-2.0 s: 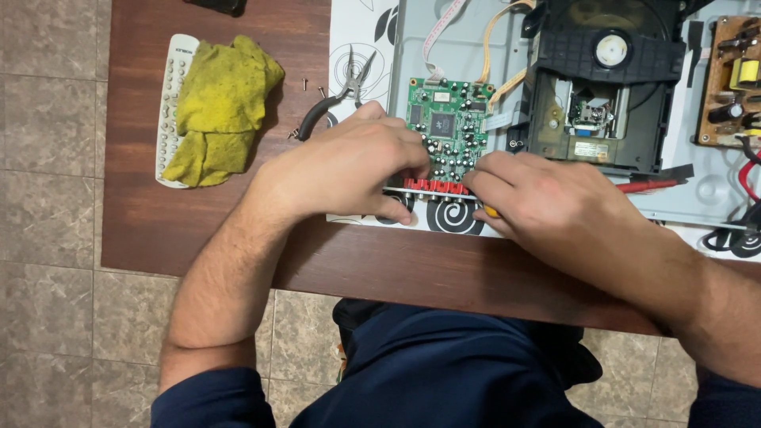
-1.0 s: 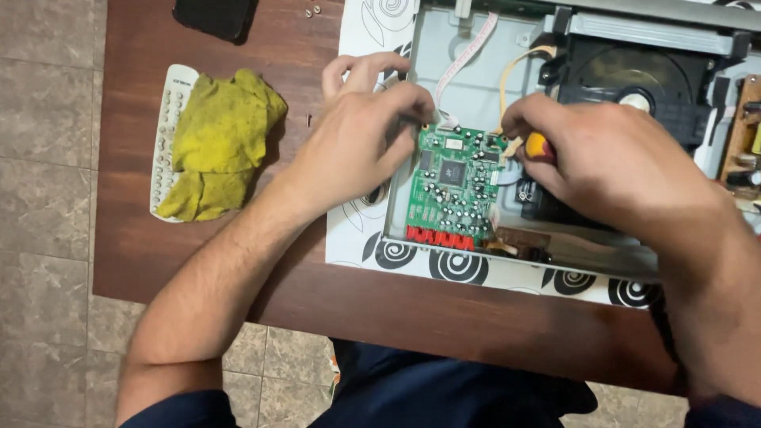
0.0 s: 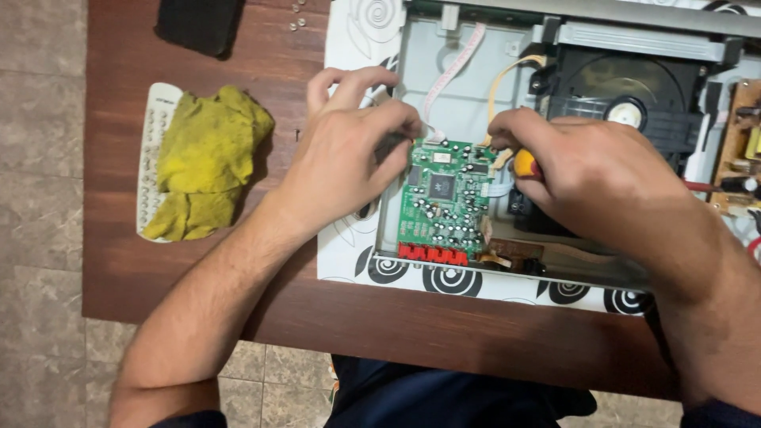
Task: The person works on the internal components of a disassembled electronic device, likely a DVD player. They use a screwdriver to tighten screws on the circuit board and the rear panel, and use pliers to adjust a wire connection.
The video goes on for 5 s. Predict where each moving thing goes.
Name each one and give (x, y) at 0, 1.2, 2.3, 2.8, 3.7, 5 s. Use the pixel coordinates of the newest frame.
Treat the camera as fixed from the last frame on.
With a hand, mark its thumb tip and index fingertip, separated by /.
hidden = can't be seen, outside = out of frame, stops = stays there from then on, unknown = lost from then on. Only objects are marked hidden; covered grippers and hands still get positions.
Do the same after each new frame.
left hand: (410, 147)/(413, 138) (415, 152)/(413, 135) (409, 131)/(415, 127) (410, 130)/(414, 128) (281, 137)/(289, 141) (368, 129)/(404, 141)

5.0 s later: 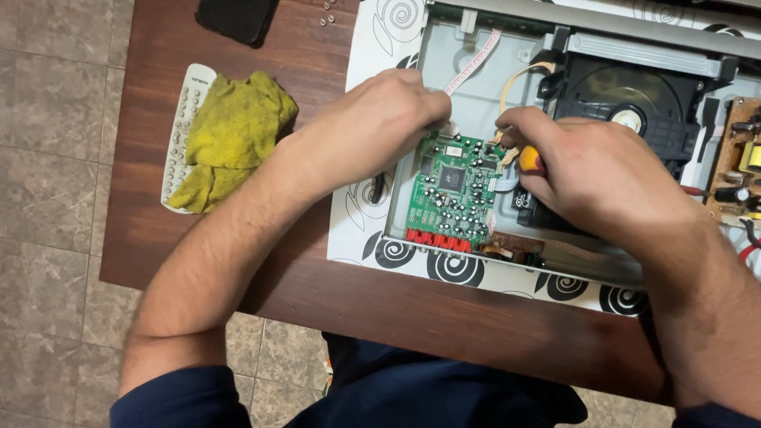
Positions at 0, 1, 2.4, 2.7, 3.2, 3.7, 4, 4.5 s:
left hand: (389, 118)/(423, 132) (422, 138)/(424, 138) (391, 96)/(395, 126) (470, 119)/(483, 142) (470, 113)/(477, 120) (457, 125)/(451, 141) (456, 113)/(458, 124) (505, 128)/(504, 140)
right hand: (522, 180)/(507, 125) (522, 179)/(506, 124) (521, 176)/(506, 121) (526, 176)/(518, 127) (526, 176)/(510, 76) (521, 181)/(514, 71) stops

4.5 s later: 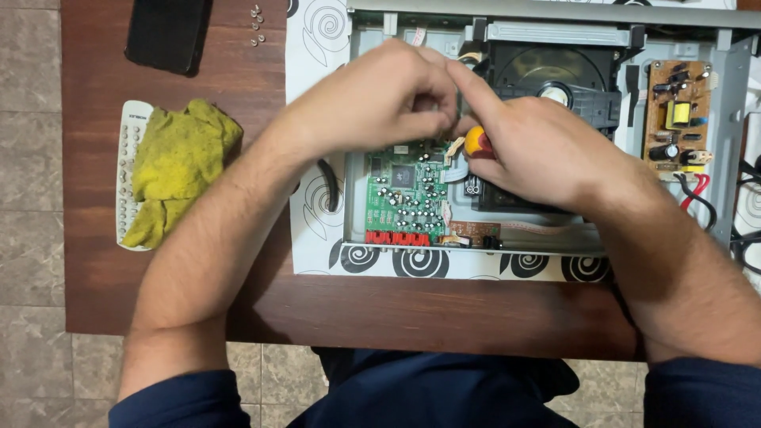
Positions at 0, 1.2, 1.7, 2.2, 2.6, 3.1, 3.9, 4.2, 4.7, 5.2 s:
red and yellow screwdriver: (478, 143) (634, 142) (629, 113) (617, 98) (619, 86) (627, 100) (612, 102) (597, 108) (601, 118) (604, 140)
left hand: (442, 120)/(443, 132) (434, 151)/(424, 139) (423, 145)/(410, 146) (425, 147)/(417, 146) (425, 148)/(423, 145) (426, 148)/(428, 139) (424, 148)/(428, 140) (423, 149)/(425, 140) (436, 163)/(425, 133) (460, 138)/(450, 139)
right hand: (475, 160)/(448, 60) (469, 131)/(476, 129) (465, 129)/(488, 131) (465, 128)/(490, 138) (461, 128)/(482, 145) (453, 132)/(484, 143) (472, 157)/(477, 138) (475, 132)/(488, 143) (473, 123)/(485, 130) (464, 132)/(487, 129)

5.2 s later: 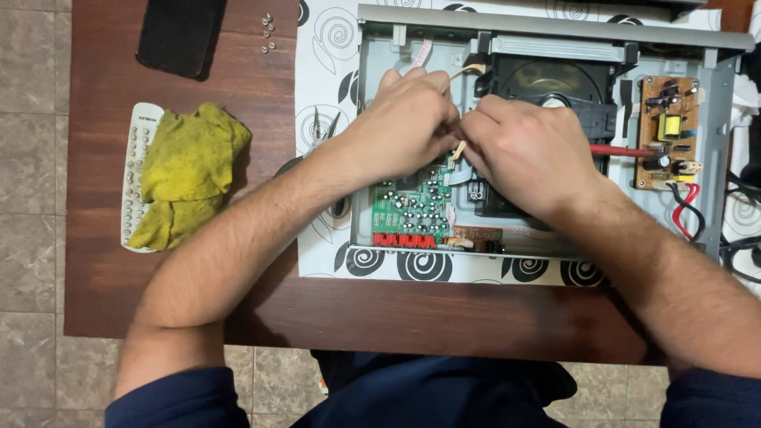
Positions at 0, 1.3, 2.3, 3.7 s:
red and yellow screwdriver: (597, 150) (629, 160) (622, 157) (542, 127)
left hand: (459, 146)/(449, 147) (445, 137)/(441, 153) (442, 137)/(429, 147) (446, 147)/(461, 148)
right hand: (463, 140)/(485, 138) (475, 170)/(487, 171) (467, 147)/(474, 136) (516, 124)/(513, 102)

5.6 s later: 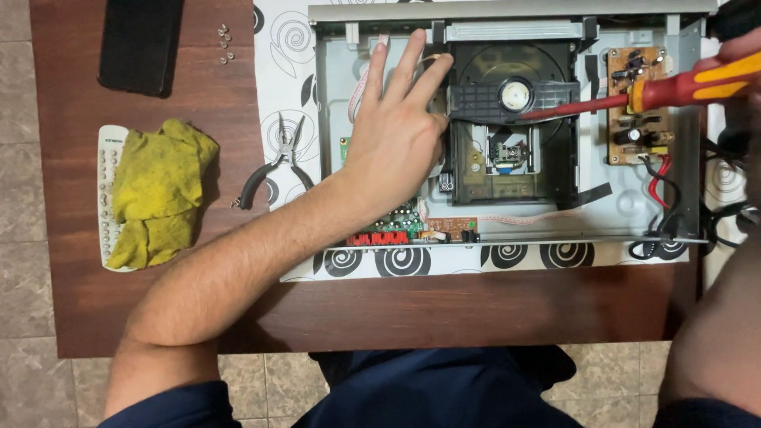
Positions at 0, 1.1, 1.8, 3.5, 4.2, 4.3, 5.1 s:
red and yellow screwdriver: (636, 96) (587, 121) (583, 120) hidden (600, 124) (598, 124) (592, 121)
black-handled needle-nose pliers: (284, 158) (284, 158) (284, 158) (310, 128) (409, 92) (391, 97) (388, 203)
left hand: (434, 129)/(435, 141) (426, 140)/(436, 147) (423, 134)/(443, 139) (277, 125)/(286, 113) (365, 88)/(380, 79) (362, 92)/(375, 87) (404, 246)/(384, 202)
right hand: (739, 74)/(709, 49) (644, 118)/(666, 90) (633, 127)/(636, 95) unknown

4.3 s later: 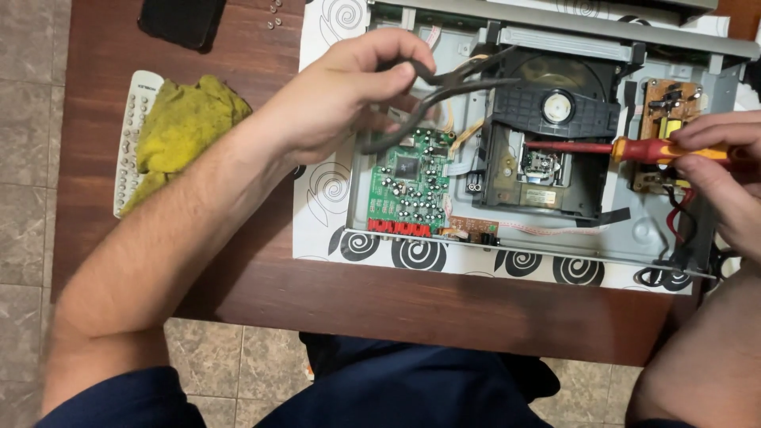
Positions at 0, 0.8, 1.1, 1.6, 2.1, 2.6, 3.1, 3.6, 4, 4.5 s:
black-handled needle-nose pliers: (442, 87) (423, 191) (430, 77) (491, 125) (443, 136) (432, 113) (431, 76) (455, 114) (469, 122) (470, 126)
left hand: (415, 76)/(429, 74) (431, 235)/(419, 189) (438, 140)/(459, 126) (468, 114)/(492, 81) (421, 179)/(422, 130) (413, 160)/(443, 108) (450, 105)/(420, 83) (440, 143)/(420, 121) (438, 130)/(441, 102) (449, 126)/(440, 108)
right hand: (688, 150)/(688, 138) (675, 148)/(680, 140) (668, 149)/(679, 137) (673, 157)/(715, 129) (676, 156)/(713, 132) (689, 152)/(712, 133) (692, 150)/(716, 131) (692, 147)/(713, 130) (694, 143)/(715, 125) (693, 146)/(715, 131)

